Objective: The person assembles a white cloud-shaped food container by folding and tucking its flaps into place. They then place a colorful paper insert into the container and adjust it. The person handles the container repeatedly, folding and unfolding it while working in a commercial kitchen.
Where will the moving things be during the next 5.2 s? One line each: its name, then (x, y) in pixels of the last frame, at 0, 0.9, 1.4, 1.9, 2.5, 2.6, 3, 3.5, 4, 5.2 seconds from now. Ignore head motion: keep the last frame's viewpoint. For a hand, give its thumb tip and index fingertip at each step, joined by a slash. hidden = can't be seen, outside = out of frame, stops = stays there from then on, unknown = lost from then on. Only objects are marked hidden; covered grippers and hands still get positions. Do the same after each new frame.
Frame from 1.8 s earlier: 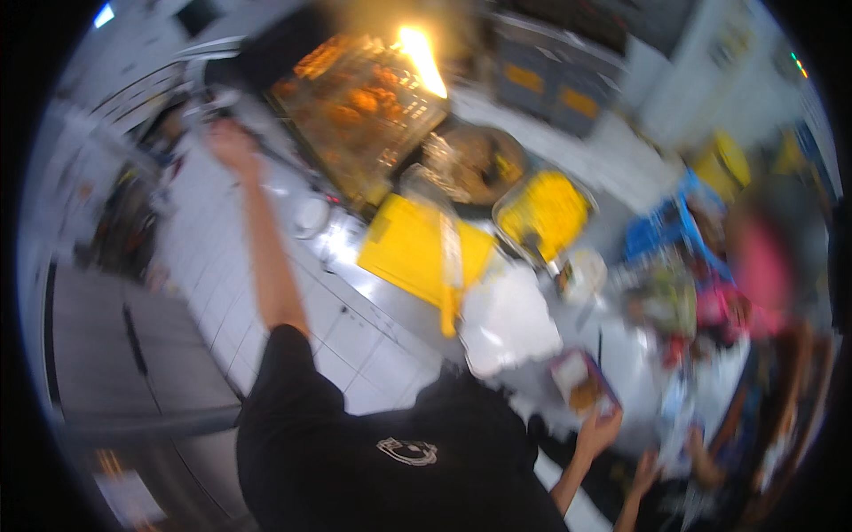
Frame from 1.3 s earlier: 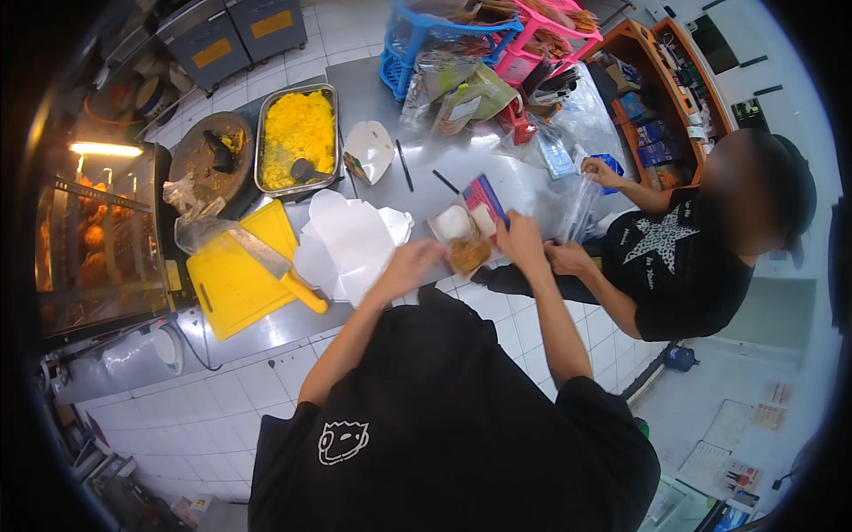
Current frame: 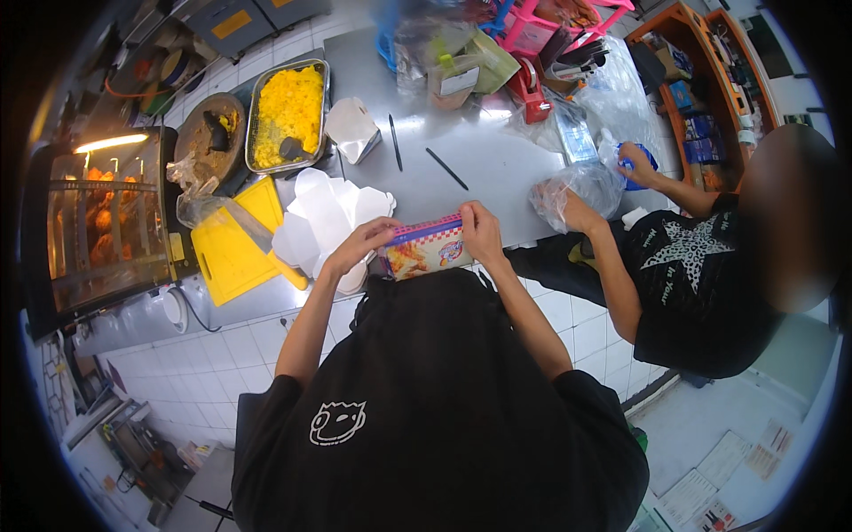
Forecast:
printed meal box with purple and pink sides: (426, 247) (454, 244) (455, 243) (453, 242) (453, 243) (452, 244) (449, 246) (448, 249) (449, 246) (629, 193)
black pen: (447, 169) (447, 169) (447, 169) (447, 169) (447, 169) (447, 169) (447, 169) (447, 169) (447, 169) (461, 156)
left hand: (394, 226)/(403, 231) (435, 245)/(440, 224) (429, 230)/(428, 220) (428, 227)/(427, 217) (429, 228)/(430, 223) (428, 226)/(429, 221) (440, 221)/(439, 219) (440, 228)/(438, 224) (447, 225)/(444, 219) (92, 301)/(89, 284)
right hand: (461, 211)/(462, 209) (459, 241)/(464, 220) (458, 233)/(472, 213) (462, 226)/(478, 210) (468, 227)/(475, 216) (465, 227)/(470, 220) (446, 230)/(460, 231) (446, 234)/(459, 233) (448, 229)/(461, 225) (460, 174)/(470, 157)

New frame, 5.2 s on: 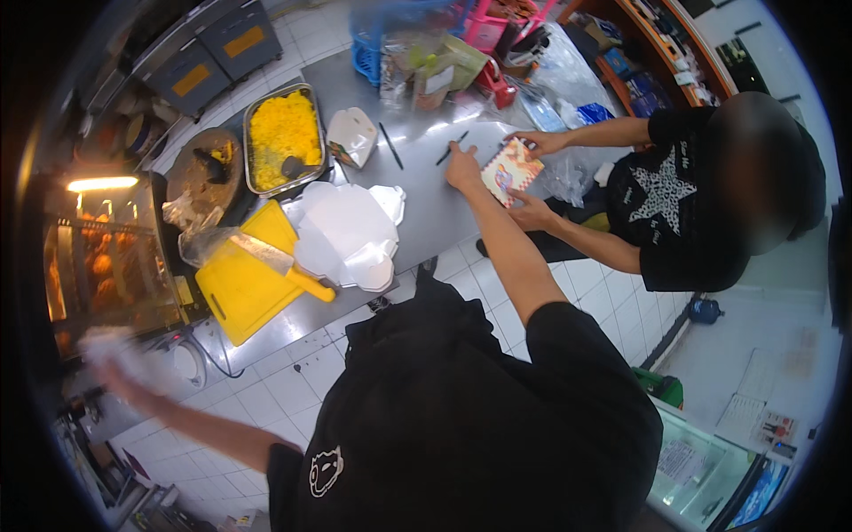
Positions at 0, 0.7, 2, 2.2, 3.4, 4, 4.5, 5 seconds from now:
black pen: (453, 148) (493, 252) (433, 150) (428, 142) hidden (414, 152) stops
white paper order slip: (117, 356) (445, 205) (497, 166) (502, 165) (504, 179) stops
stack of flat cloud-shaped carton blanks: (346, 235) (346, 235) (346, 235) (346, 235) (355, 247) (331, 283) (356, 285) (392, 406)
assembled green and orange patterned carton: (351, 137) (351, 137) (351, 137) (351, 137) (351, 137) (437, 289) (463, 362) (424, 415)
left hand: (101, 348)/(95, 331) (437, 216)/(439, 187) (497, 199)/(492, 167) (499, 205)/(493, 177) (325, 277)/(326, 257) (311, 299)/(320, 277) (335, 297)/(344, 276) (360, 394)/(378, 387)
right hand: (452, 166)/(457, 149) (498, 231)/(488, 245) (425, 169)/(432, 147) (421, 176)/(429, 148) (387, 134)/(404, 138) (464, 283)/(455, 257) (480, 346)/(468, 326) (433, 383)/(413, 383)

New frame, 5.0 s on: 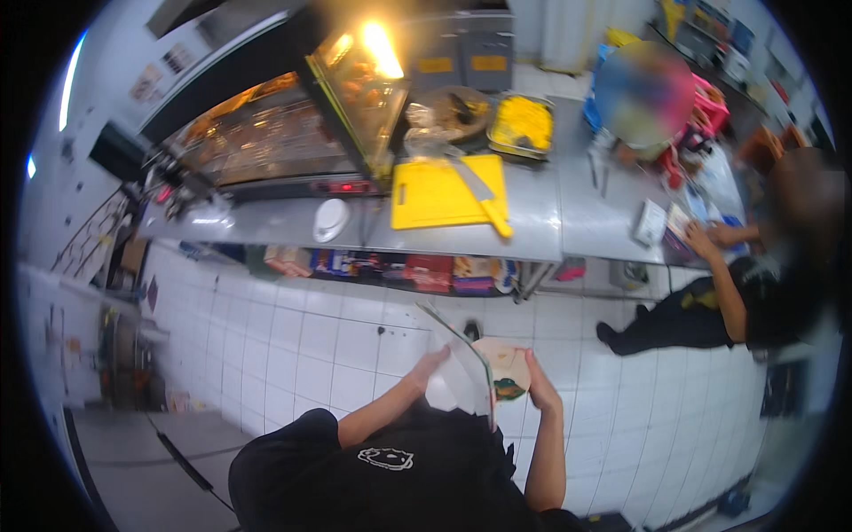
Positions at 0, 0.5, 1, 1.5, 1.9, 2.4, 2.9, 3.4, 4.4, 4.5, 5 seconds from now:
stack of flat cloud-shaped carton blanks: (459, 372) (340, 398) (231, 423) (179, 398) (173, 385) (126, 307) (113, 311) (102, 272) (125, 216) (125, 204) (124, 190)
assembled green and orange patterned carton: (503, 368) (343, 412) (228, 381) (159, 354) (145, 338) (125, 260) (99, 244) (102, 245) (129, 195) (132, 188) (144, 170)
left hand: (440, 344)/(457, 353) (335, 388)/(340, 390) (232, 408)/(232, 400) (178, 396)/(175, 387) (169, 389)/(165, 382) (128, 309)/(127, 302) (116, 312)/(114, 307) (106, 266)/(106, 265) (124, 217)/(127, 215) (124, 207)/(127, 204) (125, 190)/(126, 186)
right hand: (526, 349)/(503, 351) (364, 442)/(382, 386) (256, 401)/(254, 361) (172, 359)/(177, 340) (153, 338)/(161, 342) (132, 262)/(138, 258) (110, 252)/(103, 236) (110, 247)/(108, 237) (134, 188)/(134, 193) (136, 183)/(137, 188) (147, 168)/(148, 170)

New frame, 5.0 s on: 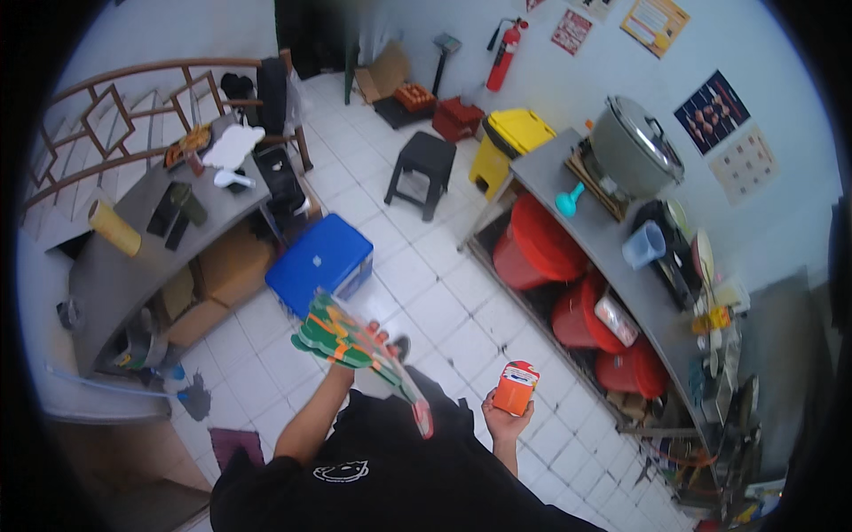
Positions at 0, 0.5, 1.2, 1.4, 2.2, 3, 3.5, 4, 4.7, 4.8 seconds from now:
stack of flat cloud-shaped carton blanks: (362, 356) (393, 207) (405, 120) (394, 118) (391, 188) (354, 191) (349, 184) (347, 146) (334, 151) (330, 152)
assembled green and orange patterned carton: (515, 388) (476, 107) (472, 118) (443, 96) (352, 87) (217, 120) stops
left hand: (346, 324)/(371, 325) (378, 198)/(392, 191) (388, 119)/(393, 119) (379, 119)/(379, 117) (385, 191)/(377, 196) (354, 193)/(347, 198) (354, 183)/(349, 189) (352, 158)/(349, 165) (335, 162)/(334, 176) (331, 162)/(329, 176)
right hand: (533, 400)/(515, 385) (486, 124)/(472, 124) (480, 113)/(471, 128) (450, 98)/(444, 111) (357, 101)/(349, 98) (221, 135)/(213, 121) (251, 128)/(242, 123) (338, 133)/(337, 140) (323, 137)/(318, 145) (323, 135)/(316, 143)

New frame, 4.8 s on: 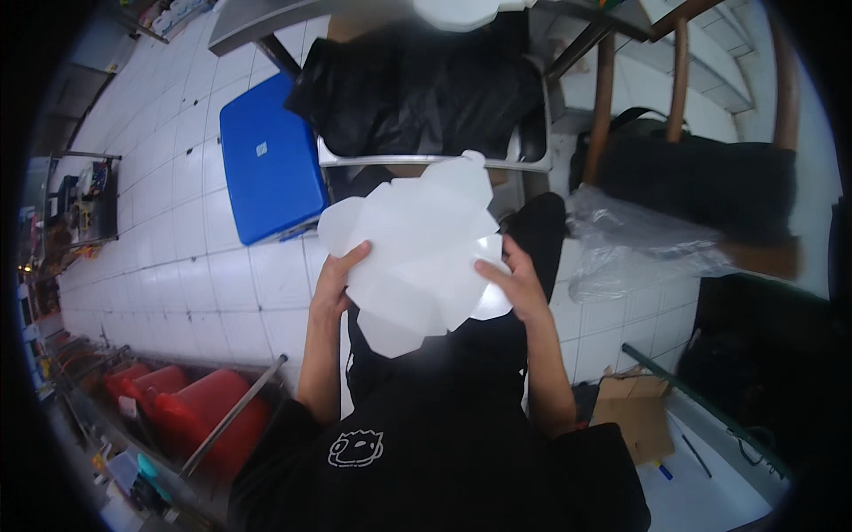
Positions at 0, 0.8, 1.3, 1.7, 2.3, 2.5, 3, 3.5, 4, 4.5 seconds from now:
stack of flat cloud-shaped carton blanks: (417, 255) (367, 166) (364, 185) (433, 237) (431, 244) (406, 256) (386, 276) (387, 279) (391, 275) (387, 290)
left hand: (370, 243)/(368, 227) (293, 197)/(309, 171) (298, 202)/(306, 182) (375, 260)/(385, 244) (367, 251)/(344, 236) (358, 267)/(321, 251) (360, 297)/(331, 281) (363, 307)/(345, 285) (405, 358)/(395, 317) (369, 355)/(367, 337)
right hand: (477, 263)/(478, 239) (543, 256)/(580, 234) (449, 228)/(478, 171) (511, 188)/(513, 168) (473, 222)/(486, 192) (454, 237)/(464, 217) (442, 278)/(453, 232) (437, 288)/(449, 253) (458, 272)/(463, 255) (451, 264)/(453, 226)

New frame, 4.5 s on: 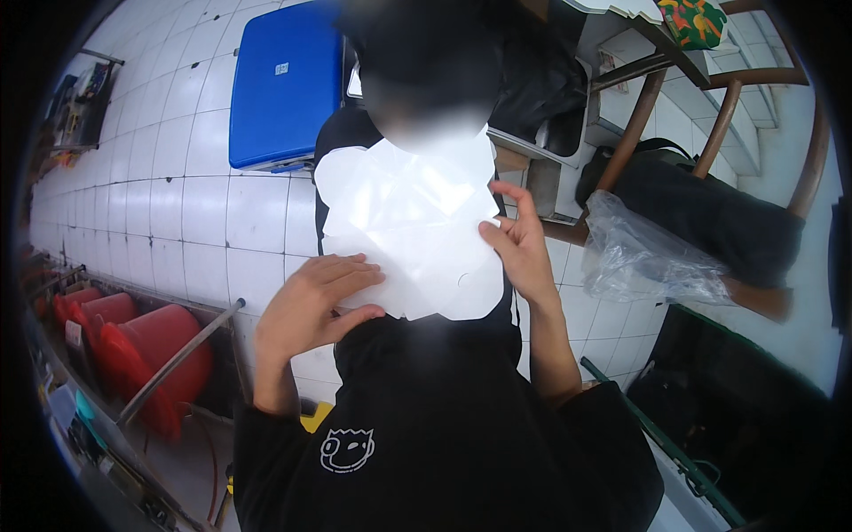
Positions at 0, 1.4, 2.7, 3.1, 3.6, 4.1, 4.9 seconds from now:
single foldable patterned carton blank: (410, 213) (388, 123) (320, 124) (371, 147) (389, 157) (388, 189) (401, 211)
left hand: (376, 309)/(376, 288) (343, 149)/(325, 149) (238, 196)/(255, 171) (284, 193)/(277, 173) (387, 194)/(384, 183) (396, 192)/(402, 189) (399, 189)/(411, 186)
right hand: (482, 229)/(489, 192) (438, 134)/(456, 128) (439, 158)/(438, 130) (435, 125)/(446, 132) (426, 154)/(435, 142) (435, 164)/(444, 140) (450, 200)/(439, 187)

